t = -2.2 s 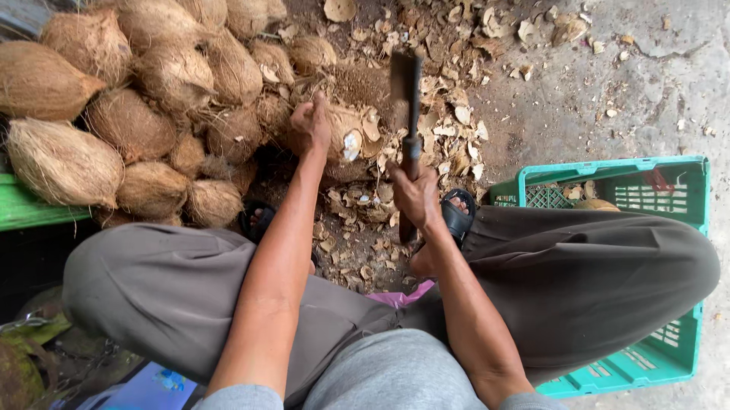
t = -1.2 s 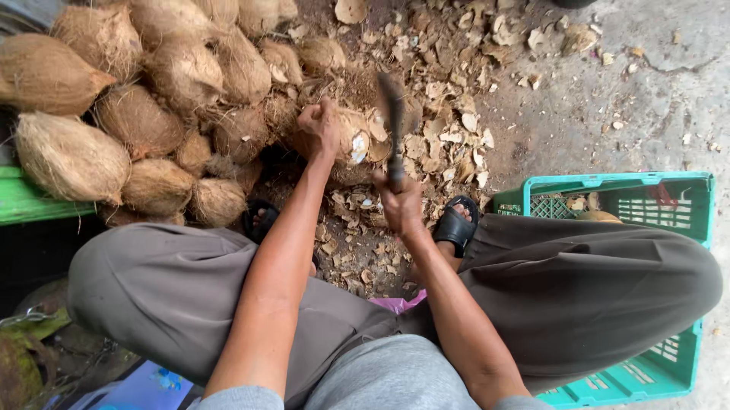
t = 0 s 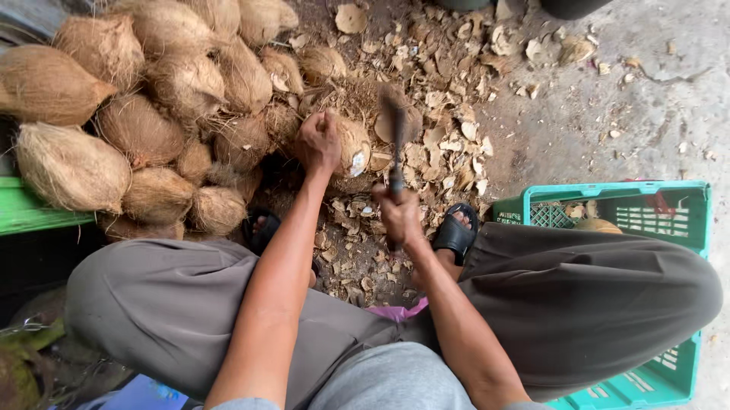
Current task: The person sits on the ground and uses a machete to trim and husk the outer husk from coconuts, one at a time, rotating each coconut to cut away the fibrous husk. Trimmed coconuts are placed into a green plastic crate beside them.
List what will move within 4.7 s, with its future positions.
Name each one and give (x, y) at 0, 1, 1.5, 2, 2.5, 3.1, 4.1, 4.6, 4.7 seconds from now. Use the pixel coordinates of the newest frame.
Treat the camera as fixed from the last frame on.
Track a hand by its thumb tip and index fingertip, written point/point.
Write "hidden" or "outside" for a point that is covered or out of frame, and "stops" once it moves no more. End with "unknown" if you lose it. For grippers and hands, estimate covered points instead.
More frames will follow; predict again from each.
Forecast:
machete with wooden handle: (396, 167) (393, 169) (408, 153) (416, 150) (379, 173) (393, 159) (386, 178) stops
left hand: (329, 102)/(332, 127) (352, 115)/(321, 115) (336, 108)/(330, 114) (330, 102)/(329, 116) (332, 99)/(331, 112) (342, 103)/(338, 111) (337, 98)/(329, 113) (329, 107)/(319, 91) (324, 109)/(322, 102)
right hand: (382, 185)/(390, 205) (380, 184)/(391, 192) (389, 180)/(394, 190) (390, 174)/(393, 195) (372, 186)/(374, 201) (379, 179)/(389, 197) (372, 192)/(375, 206) (375, 187)/(383, 193) (377, 185)/(387, 195)

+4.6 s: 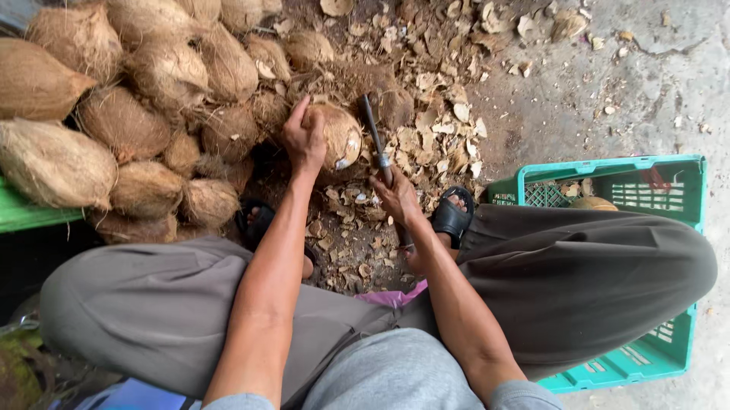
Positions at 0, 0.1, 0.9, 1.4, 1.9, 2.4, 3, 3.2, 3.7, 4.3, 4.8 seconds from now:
left hand: (318, 93)/(308, 77) (314, 96)/(311, 90) (329, 95)/(318, 96) (328, 100)/(316, 102) (329, 100)/(310, 98) (335, 106)/(319, 104) (308, 99)/(304, 115) (309, 108)/(306, 117) (319, 113)/(312, 120) (316, 113)/(307, 120) (318, 116)/(312, 125)
right hand: (369, 174)/(378, 181) (371, 173)/(382, 183) (389, 159)/(377, 183) (373, 168)/(384, 186) (369, 174)/(376, 190) (375, 182)/(383, 198) (368, 182)/(376, 198) (375, 172)/(387, 191) (376, 170)/(385, 188) (371, 182)/(374, 196) (371, 181)/(373, 198)

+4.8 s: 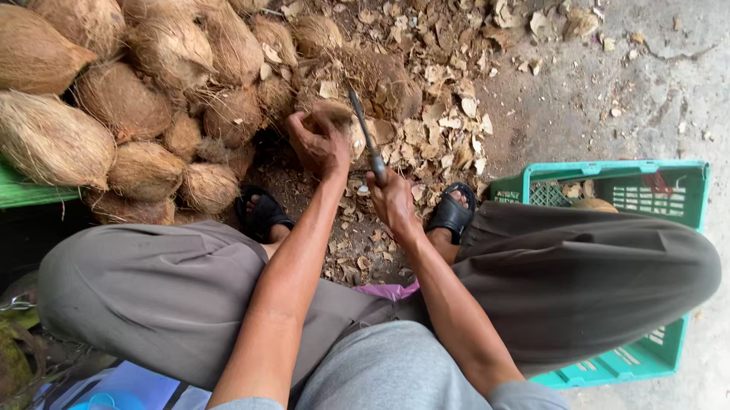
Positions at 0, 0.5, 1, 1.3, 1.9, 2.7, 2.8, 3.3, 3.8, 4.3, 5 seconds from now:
machete with wooden handle: (375, 159) (387, 158) (391, 145) (381, 156) (388, 153) (383, 170) (383, 160) (381, 162) (374, 157) (436, 128) (408, 126)
partly shelled coconut: (331, 133) (330, 130) (329, 130) (332, 131) (329, 132) (330, 132) (330, 130) (331, 131) (317, 120) (334, 129) (332, 126)
left hand: (322, 105)/(315, 113) (317, 99)/(310, 105) (321, 99)/(314, 102) (325, 97)/(313, 100) (322, 96)/(314, 99) (328, 99)/(317, 103) (326, 98)/(314, 100) (323, 94)/(315, 97) (319, 102)/(281, 106) (361, 128)/(320, 94) (314, 83)/(318, 96)
right hand: (373, 174)/(374, 191) (376, 174)/(399, 186) (377, 165)/(394, 181) (368, 177)/(372, 187) (377, 176)/(390, 185) (373, 180)/(384, 195) (374, 178)/(384, 193) (376, 178)/(377, 189) (360, 174)/(375, 188) (417, 147)/(425, 152) (388, 155)/(391, 171)

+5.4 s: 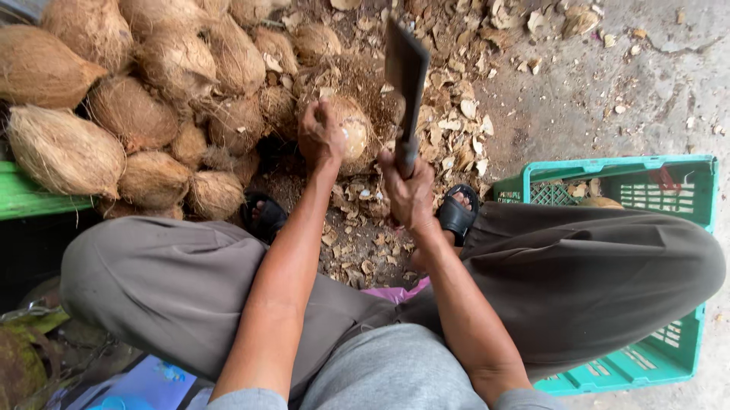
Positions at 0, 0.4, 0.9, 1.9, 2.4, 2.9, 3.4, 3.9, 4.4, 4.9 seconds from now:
machete with wooden handle: (408, 136) (394, 145) (383, 158) (398, 145) (383, 162) (387, 152) (388, 143) (381, 154) (383, 161) (376, 168)
left hand: (321, 98)/(330, 115) (324, 98)/(323, 103) (327, 98)/(328, 112) (327, 103)/(329, 120) (329, 108)/(325, 112) (308, 95)/(311, 94) (320, 103)/(308, 104) (324, 103)/(318, 100) (323, 107)/(321, 105) (319, 100)/(315, 98)
right hand: (388, 160)/(387, 177) (384, 160)/(385, 170) (371, 171)/(387, 187) (376, 161)/(383, 185) (373, 184)/(371, 189) (373, 169)/(381, 184) (372, 166)/(379, 183) (371, 179)/(378, 190) (369, 178)/(380, 191) (364, 180)/(372, 195)

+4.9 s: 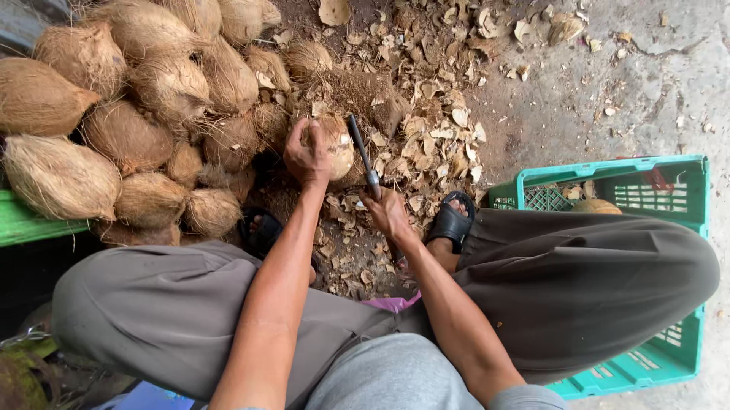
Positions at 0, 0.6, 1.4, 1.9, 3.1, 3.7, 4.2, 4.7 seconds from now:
machete with wooden handle: (372, 178) (376, 176) (372, 163) (372, 162) (394, 142) (392, 153) (372, 168) (380, 172)
left hand: (312, 114)/(308, 112) (304, 118)/(304, 122) (318, 102)/(315, 111) (316, 106)/(311, 113) (322, 107)/(315, 118) (342, 130)/(314, 107) (318, 100)/(310, 111) (327, 116)/(316, 117)
right hand: (360, 190)/(369, 204) (368, 189)/(374, 203) (361, 177)/(371, 192) (360, 174)/(371, 190) (372, 168)/(377, 184) (375, 171)/(388, 185) (362, 181)/(374, 198) (374, 189)/(375, 196)

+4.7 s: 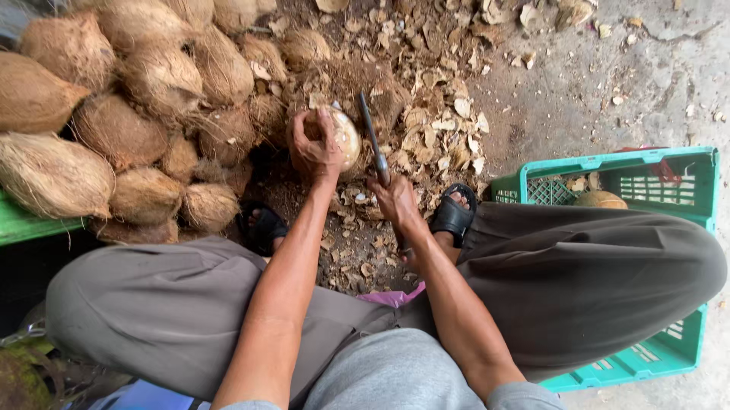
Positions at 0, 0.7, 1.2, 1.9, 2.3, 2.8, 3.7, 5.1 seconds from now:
machete with wooden handle: (380, 163) (383, 149) (376, 155) (382, 158) (377, 168) (379, 162) (372, 165) (382, 143)
left hand: (325, 106)/(314, 108) (326, 104)/(314, 116) (321, 107)/(314, 114) (331, 103)/(317, 105) (335, 106)/(316, 96) (326, 109)/(316, 108) (322, 106)/(305, 104) (308, 100)/(299, 111)

